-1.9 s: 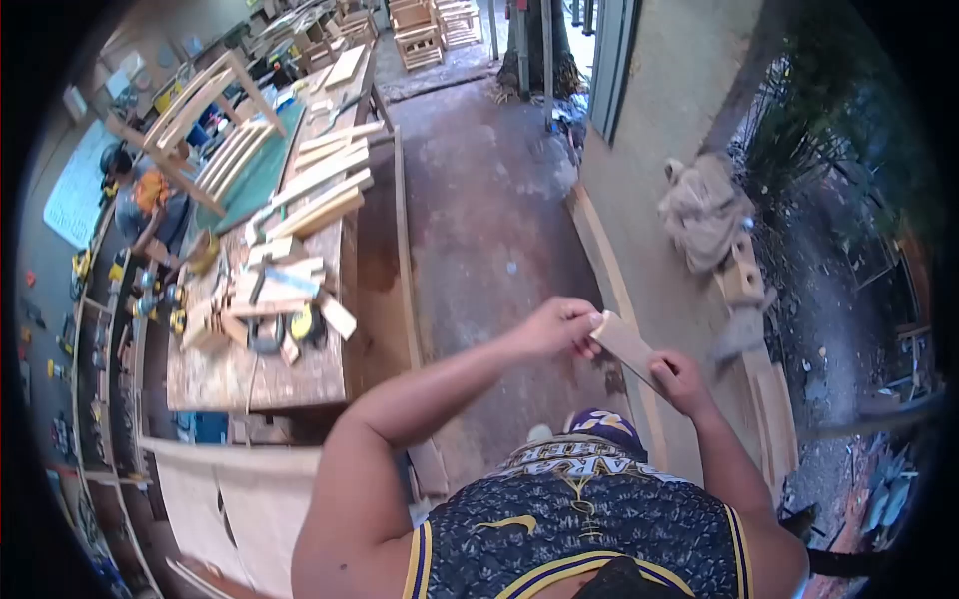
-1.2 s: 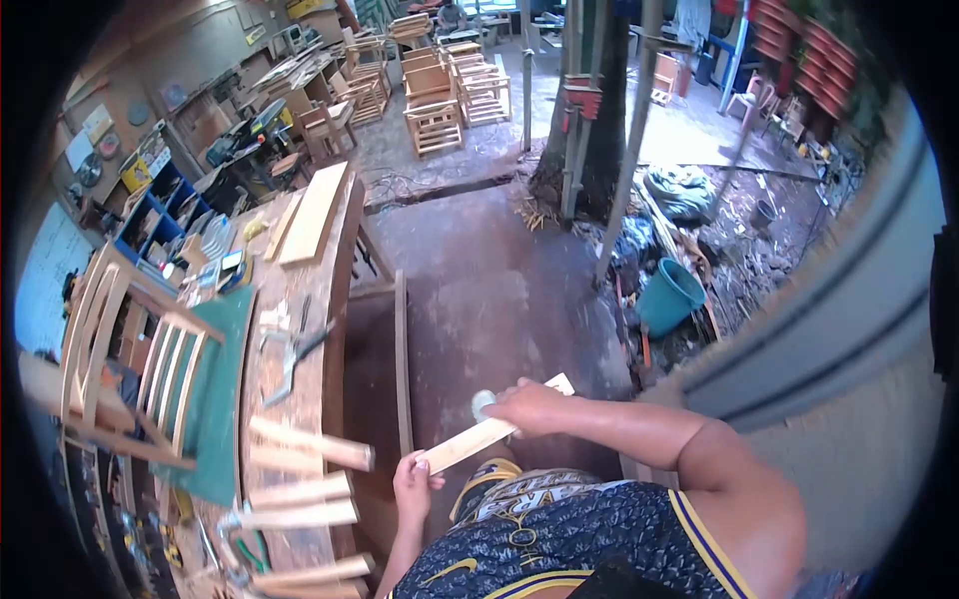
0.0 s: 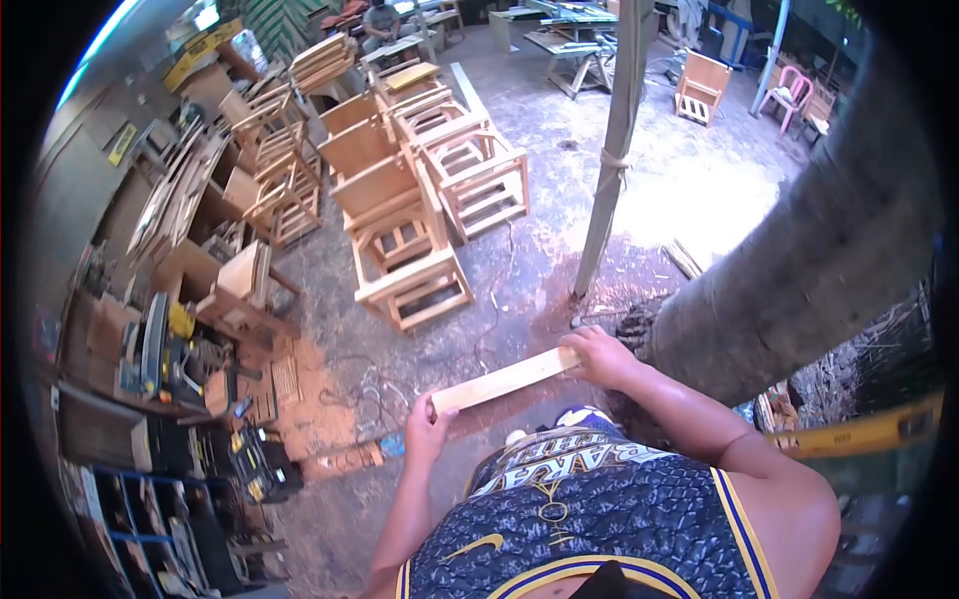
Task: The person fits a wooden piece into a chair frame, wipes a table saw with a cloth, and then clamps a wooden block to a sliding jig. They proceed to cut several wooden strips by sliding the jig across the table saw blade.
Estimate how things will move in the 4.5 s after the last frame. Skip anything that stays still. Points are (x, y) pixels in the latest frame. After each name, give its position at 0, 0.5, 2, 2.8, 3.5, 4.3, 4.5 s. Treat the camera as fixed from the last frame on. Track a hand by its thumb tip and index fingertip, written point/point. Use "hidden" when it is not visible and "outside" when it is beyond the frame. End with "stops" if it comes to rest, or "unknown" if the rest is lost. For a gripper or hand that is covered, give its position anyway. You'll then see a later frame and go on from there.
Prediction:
short pale wooden slat: (506, 380) (492, 170) (704, 73) (707, 59) (699, 79) stops
left hand: (452, 412)/(436, 394) (478, 175)/(467, 174) (666, 57)/(664, 58) (676, 57)/(674, 58) (689, 74)/(685, 75) (693, 82)/(692, 82) (692, 82)/(692, 83)
right hand: (573, 374)/(562, 345) (519, 172)/(509, 170) (703, 75)/(707, 78) (719, 61)/(719, 63) (711, 83)/(712, 86) stops

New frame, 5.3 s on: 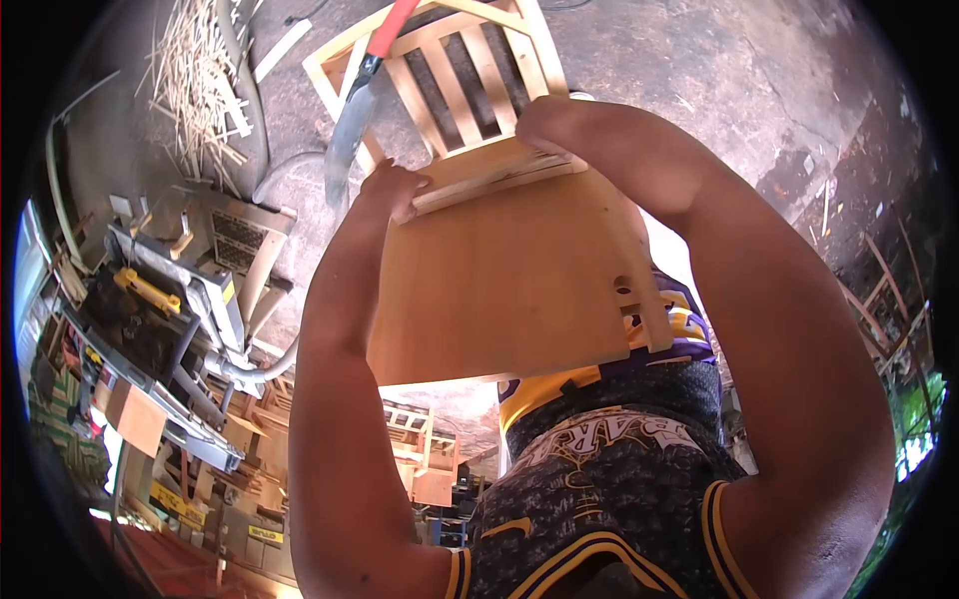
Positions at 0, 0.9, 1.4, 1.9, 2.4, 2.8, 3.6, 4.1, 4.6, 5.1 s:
short pale wooden slat: (487, 180) (479, 182) (491, 173) (488, 181) (485, 182) (490, 178) (452, 265) (490, 545) (521, 543) (501, 540)
left hand: (409, 209)/(425, 184) (391, 203)/(419, 184) (458, 203)/(464, 170) (487, 182)/(479, 167) (481, 180)/(484, 161) (483, 181)/(485, 160) (466, 289)/(451, 239) (485, 554)/(462, 560) (536, 545)/(536, 547) (517, 540)/(519, 539)
right hand: (578, 154)/(558, 146) (575, 148)/(559, 140) (573, 152)/(556, 145) (570, 154)/(555, 145) (568, 154)/(553, 144) (561, 89)/(557, 80) (570, 269)/(532, 205) (525, 531)/(493, 528) (513, 536)/(502, 539) (485, 542)/(483, 539)

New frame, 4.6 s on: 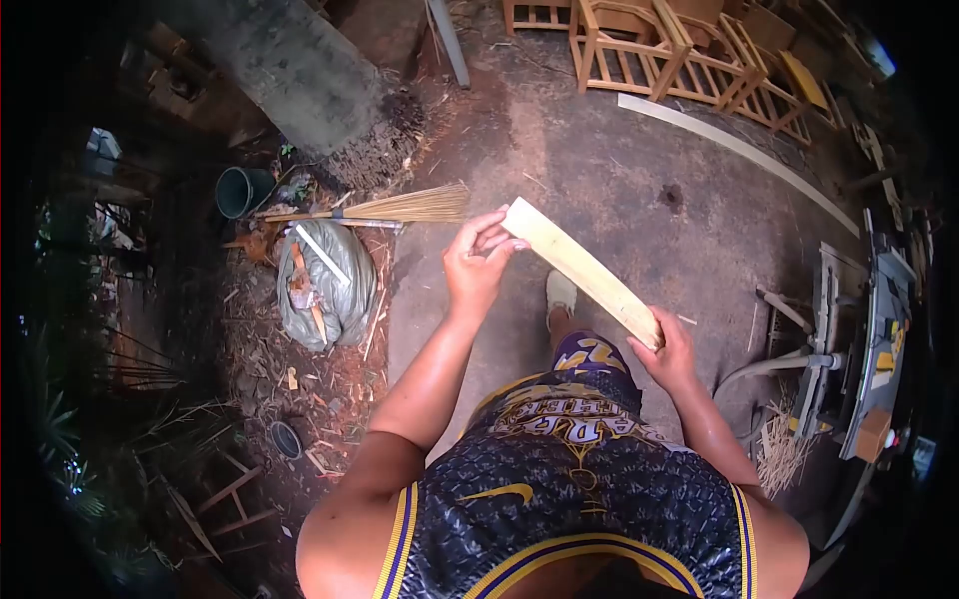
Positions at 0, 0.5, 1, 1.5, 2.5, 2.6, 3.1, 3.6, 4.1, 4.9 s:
short pale wooden slat: (584, 274) (481, 12) outside outside outside outside (198, 27) (164, 67) (141, 93) (128, 108)
left hand: (516, 242)/(500, 214) (431, 18)/(419, 15) outside outside outside (239, 1)/(240, 3) (190, 33)/(190, 35) (158, 74)/(159, 75) (135, 98)/(135, 99) (123, 114)/(124, 116)
right hand: (630, 342)/(649, 309) (541, 18)/(535, 11) outside outside outside outside (209, 18)/(209, 20) (170, 57)/(171, 59) (149, 84)/(149, 86) (132, 102)/(134, 101)

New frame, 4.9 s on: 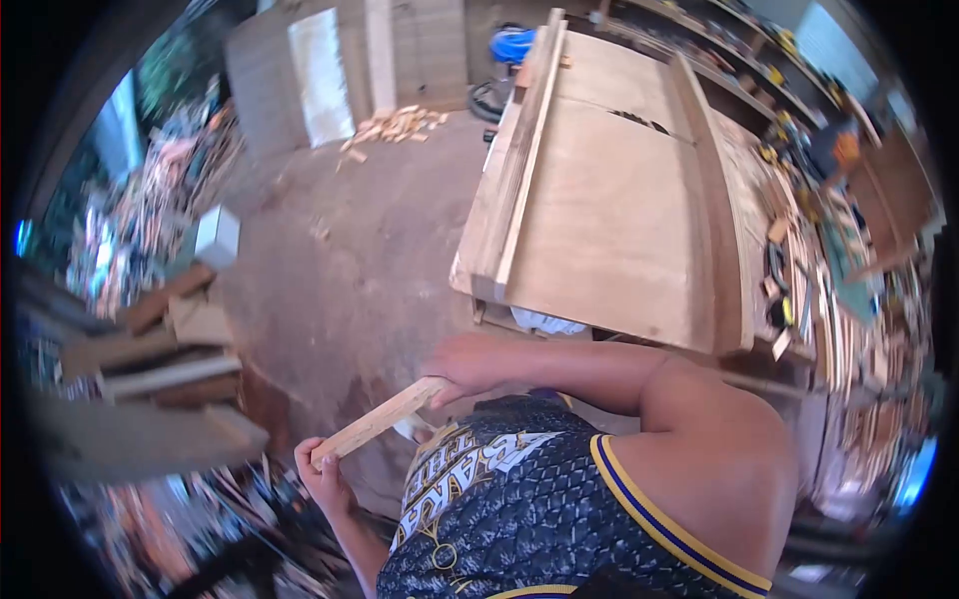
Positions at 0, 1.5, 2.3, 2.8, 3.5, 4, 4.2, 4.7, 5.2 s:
short pale wooden slat: (381, 418) (619, 293) (619, 293) (568, 268) (536, 273) (540, 281) (537, 270) (565, 220) hidden
plywood table saw sled: (614, 192) (581, 81) (645, 107) (645, 123) (635, 108) (633, 106) (635, 119) (635, 163) (649, 178)
left hand: (327, 453)/(317, 440) (544, 42)/(552, 31) (607, 57)/(608, 60) (615, 62)/(613, 63) stops
right hand: (439, 403)/(437, 381) (505, 155)/(541, 155) (592, 180)/(616, 201) (622, 174)/(637, 176) (615, 171)/(627, 166) (621, 166)/(629, 168) (626, 162)/(626, 168) (631, 141)/(627, 156) (566, 151)/(577, 164)

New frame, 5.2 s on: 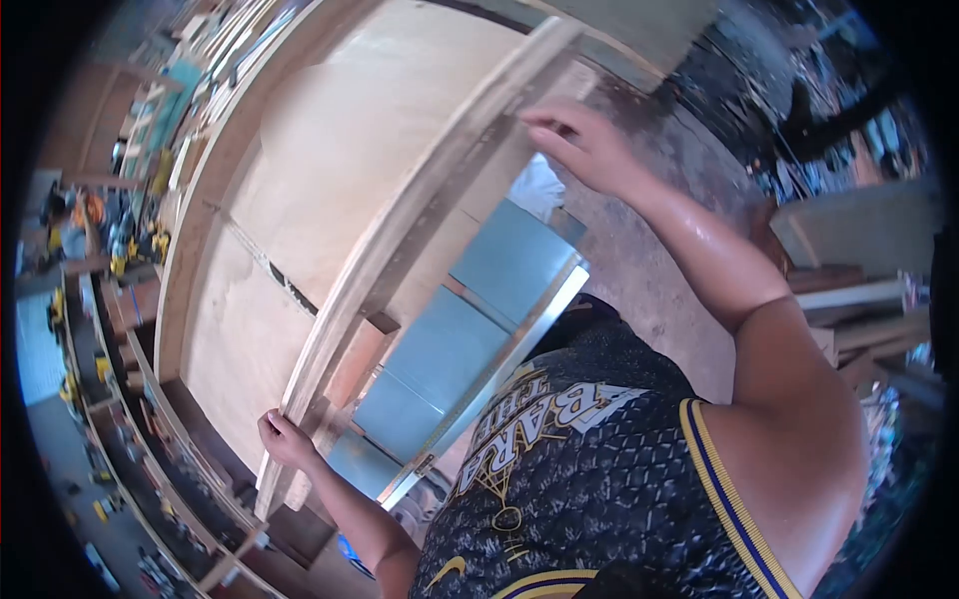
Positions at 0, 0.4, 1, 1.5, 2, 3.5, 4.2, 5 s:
plywood table saw sled: (330, 232) (284, 240) (284, 220) (294, 221) (270, 238) (283, 240) stops
white cloth: (536, 187) (536, 187) (536, 187) (522, 175) (626, 149) (605, 436) (387, 530) (359, 444)
left hand: (269, 412)/(275, 414) (286, 406)/(278, 398) (453, 233)/(390, 215) (475, 213)/(405, 181) (481, 218)/(398, 187) (595, 491)/(604, 445) (403, 543)/(395, 535) (351, 442)/(358, 437)
right hand: (536, 136)/(525, 118) (660, 259)/(657, 255) (628, 252)/(624, 247) (508, 215)/(493, 193) (653, 153)/(641, 125) (630, 455)/(600, 436) (463, 502)/(445, 489) (516, 466)/(506, 451)

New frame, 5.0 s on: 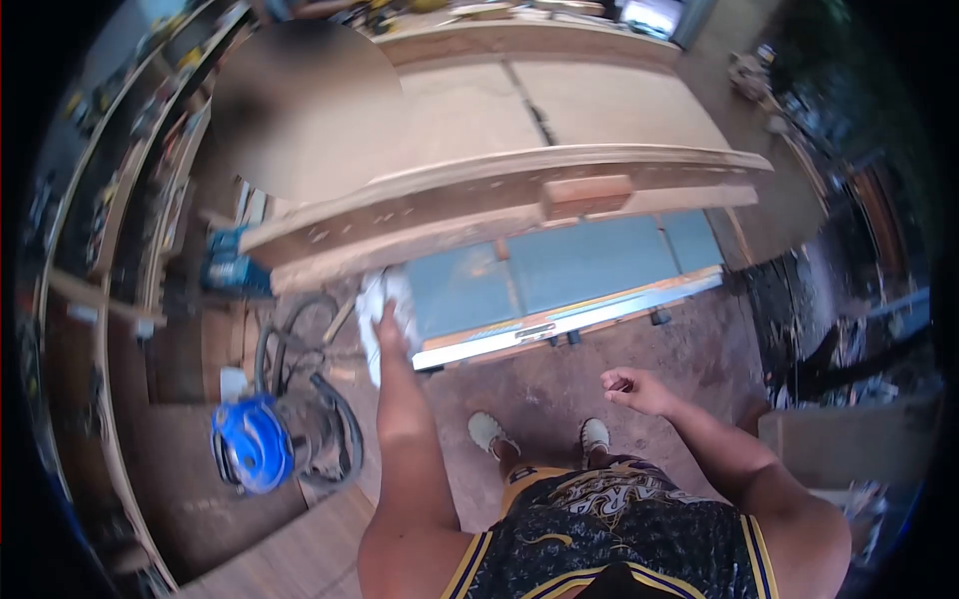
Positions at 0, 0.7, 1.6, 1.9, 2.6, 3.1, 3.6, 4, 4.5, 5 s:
white cloth: (385, 314) hidden (791, 409) (637, 563) (372, 468) (710, 507) (836, 510) (838, 523) (847, 483) hidden
left hand: (393, 300)/(381, 312) (823, 277)/(811, 258) (774, 501)/(770, 524) outside (320, 496)/(302, 503) (673, 493)/(661, 484) (830, 508)/(841, 485) (791, 493)/(797, 478) (812, 458)/(807, 444) (772, 400)/(759, 391)
right hand: (606, 397)/(602, 380) (790, 339)/(783, 328) (793, 293)/(787, 290) (775, 309)/(766, 303) (746, 422)/(740, 408) (768, 478)/(766, 462) (826, 509)/(836, 501) (854, 525)/(854, 530) (850, 489)/(852, 491) (856, 448)/(857, 451)

